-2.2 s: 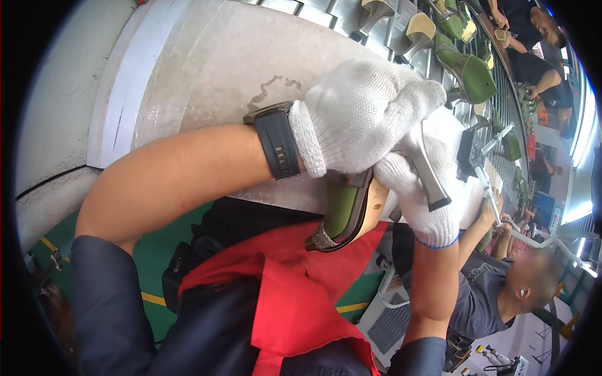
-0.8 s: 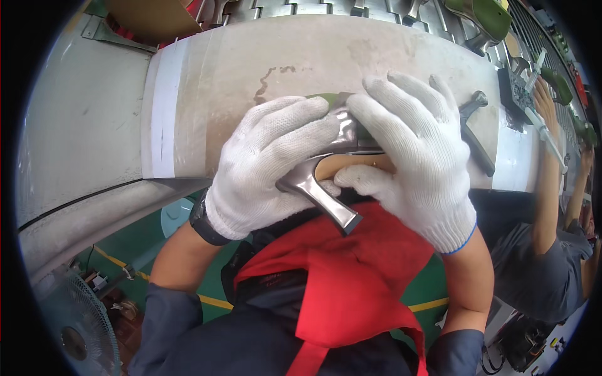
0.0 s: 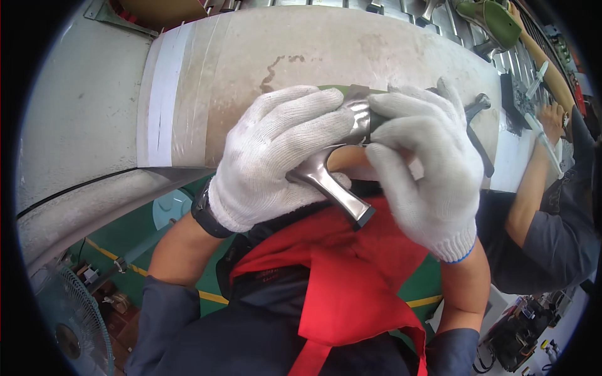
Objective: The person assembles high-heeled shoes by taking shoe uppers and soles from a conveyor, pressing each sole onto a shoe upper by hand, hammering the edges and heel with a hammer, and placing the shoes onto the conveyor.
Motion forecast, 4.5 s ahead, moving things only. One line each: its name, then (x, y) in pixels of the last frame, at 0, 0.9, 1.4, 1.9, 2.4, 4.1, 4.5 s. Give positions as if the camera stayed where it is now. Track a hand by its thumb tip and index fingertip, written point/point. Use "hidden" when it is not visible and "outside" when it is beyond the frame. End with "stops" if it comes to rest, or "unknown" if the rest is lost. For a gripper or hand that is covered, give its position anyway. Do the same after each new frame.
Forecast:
green-lasted high-heeled shoe with silver heel: (350, 141) (416, 115) (414, 108) (418, 124) (419, 112) (411, 123) (421, 128)
left hand: (342, 182)/(348, 112) (429, 57)/(421, 68) (427, 64)/(422, 69) (428, 57)/(421, 70) (382, 146)/(416, 113) (360, 41)/(362, 20) (435, 94)/(430, 89)
right hand: (396, 139)/(396, 129) (548, 198)/(476, 207) (541, 219)/(466, 236) (478, 132)/(464, 120) (417, 154)/(410, 108) (393, 174)/(416, 126) (406, 170)/(416, 115)

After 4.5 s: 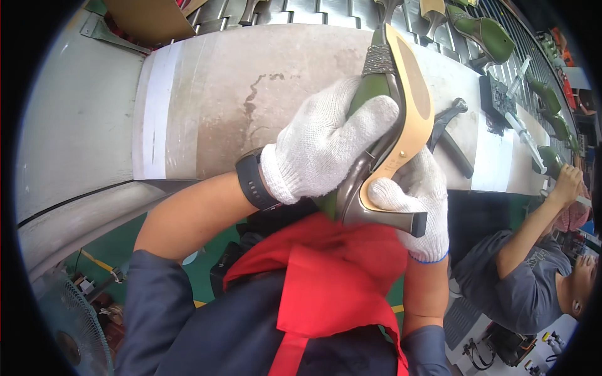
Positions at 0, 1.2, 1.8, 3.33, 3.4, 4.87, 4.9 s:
green-lasted high-heeled shoe with silver heel: (386, 136) (399, 142) (394, 155) (359, 136) (359, 134) (363, 142) (362, 143)
dark cobbler's hammer: (445, 132) (445, 132) (445, 132) (450, 159) (449, 162) (413, 196) (407, 199)
left hand: (393, 103)/(394, 97) (401, 129)/(396, 108) (414, 139)/(405, 114) (348, 186)/(380, 79) (349, 187)/(380, 79) (347, 181)/(366, 91) (347, 177)/(364, 93)
right hand: (370, 177)/(385, 123) (392, 181)/(388, 151) (362, 191)/(359, 180) (413, 151)/(415, 123) (403, 174)/(414, 131) (370, 183)/(384, 150) (363, 187)/(376, 155)

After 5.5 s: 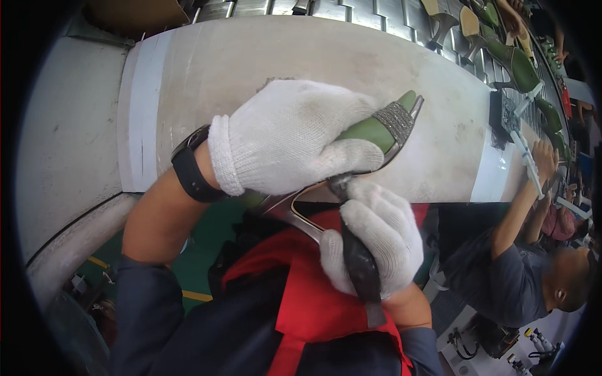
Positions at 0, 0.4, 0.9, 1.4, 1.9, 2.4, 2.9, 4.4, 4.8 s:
green-lasted high-heeled shoe with silver heel: (357, 150) (366, 145) (353, 155) (333, 156) (472, 241) (346, 215) (314, 151) (309, 144) (314, 150)
dark cobbler's hammer: (358, 256) (357, 258) (377, 256) (429, 202) (497, 334) (488, 327) (425, 241) (439, 235) (445, 154)
left hand: (365, 150)/(371, 103) (373, 153)/(375, 109) (358, 147)/(365, 115) (401, 144)/(381, 79) (461, 221)/(539, 172) (395, 264)/(441, 255) (337, 189)/(353, 172) (344, 189)/(354, 199) (360, 201)/(365, 205)
right hand: (328, 226)/(346, 206) (323, 235)/(335, 208) (346, 227)/(369, 203) (397, 194)/(394, 169) outside/(514, 318) (462, 359)/(481, 304) (402, 240)/(410, 214) (405, 246)/(415, 209) (430, 155)/(409, 141)

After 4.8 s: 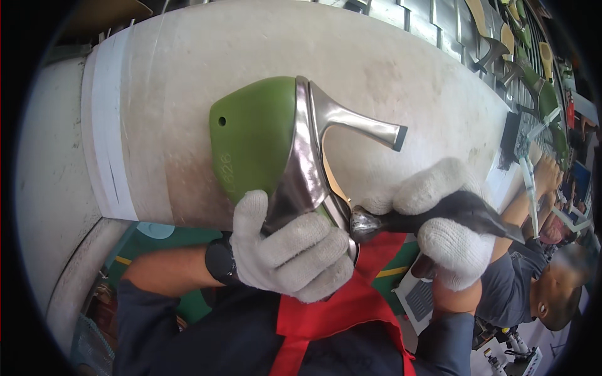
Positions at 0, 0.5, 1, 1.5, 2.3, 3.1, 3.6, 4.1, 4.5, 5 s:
green-lasted high-heeled shoe with silver heel: (292, 174) (297, 172) (294, 167) (306, 164) (321, 145) (517, 27) (498, 27) stops
dark cobbler's hammer: (447, 214) (447, 160) (447, 101) (469, 275) (447, 252) (434, 167) stops
tan sole with attached heel: (509, 49) (509, 49) (509, 49) (509, 49) (509, 49) (509, 49) (519, 64) (552, 146) (393, 127) (396, 138)
shoe upper on green last with yellow underside: (526, 6) (526, 6) (526, 6) (526, 6) (526, 6) (526, 6) (526, 6) (526, 6) (526, 6) outside
left hand: (341, 235)/(344, 256) (352, 239)/(333, 245) (346, 234)/(338, 240) (343, 224)/(361, 236) (355, 219)/(367, 196) (435, 122)/(441, 95) (425, 141)/(440, 115) (429, 129)/(412, 49) (381, 130)/(383, 46) (386, 136)/(391, 107)
right hand: (427, 234)/(407, 186) (411, 193)/(374, 163) (404, 152)/(355, 106) (472, 288)/(471, 234) (421, 244)/(442, 230) (525, 34)/(529, 40) (517, 70)/(516, 63) (567, 108)/(566, 89) (527, 11)/(531, 18) (508, 1)/(528, 12)

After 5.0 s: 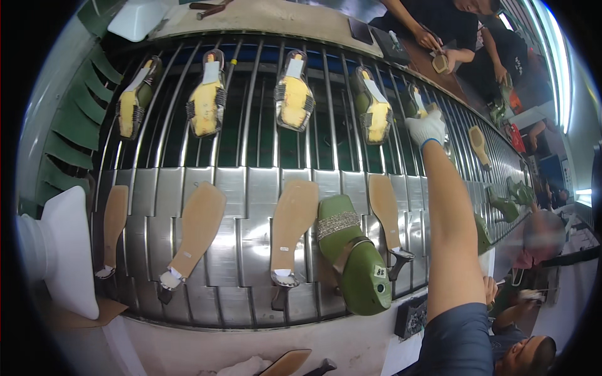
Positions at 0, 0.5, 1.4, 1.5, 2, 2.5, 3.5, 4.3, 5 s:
tan sole with attached heel: (285, 364) (273, 365) (256, 375) outside (207, 361) (192, 352) outside outside outside
shoe upper on green last with yellow underside: (418, 103) (478, 112) outside outside outside outside outside hidden hidden
left hand: (266, 375)/(265, 363) (265, 373)/(241, 341) unknown
right hand: (410, 119)/(435, 111) (479, 125)/(476, 125) outside outside outside outside outside outside outside

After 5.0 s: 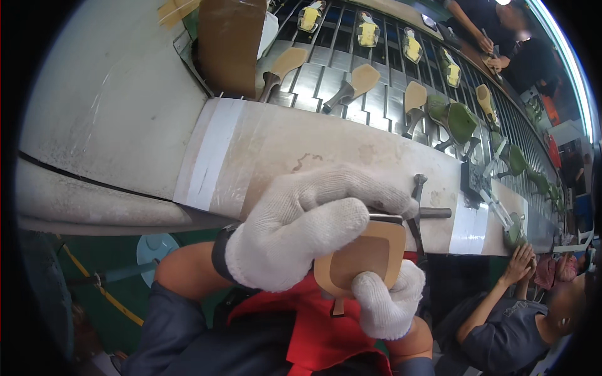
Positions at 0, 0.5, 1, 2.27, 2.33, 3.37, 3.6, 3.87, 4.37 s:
tan sole with attached heel: (359, 261) (352, 239) (391, 211) (249, 232) (249, 227) (341, 157) (372, 209) (389, 209) (349, 238)
shoe upper on green last with yellow underside: (372, 226) (355, 198) (355, 201) (291, 207) (293, 204) (317, 181) (346, 215) (384, 192) (331, 233)
left hand: (358, 200)/(398, 202) (358, 110)/(393, 174) (387, 135)/(406, 129) (272, 191)/(269, 180) (272, 189)/(268, 176) (334, 76)/(363, 68) (406, 134)/(426, 145) (319, 142)/(349, 157) (347, 149)/(358, 170)
right hand: (355, 270)/(337, 273) (357, 253)/(332, 260) (409, 206)/(377, 197) (271, 266)/(283, 259) (271, 262)/(282, 255) (355, 177)/(357, 197) (393, 182)/(410, 145) (435, 206)/(426, 185) (351, 223)/(375, 182)

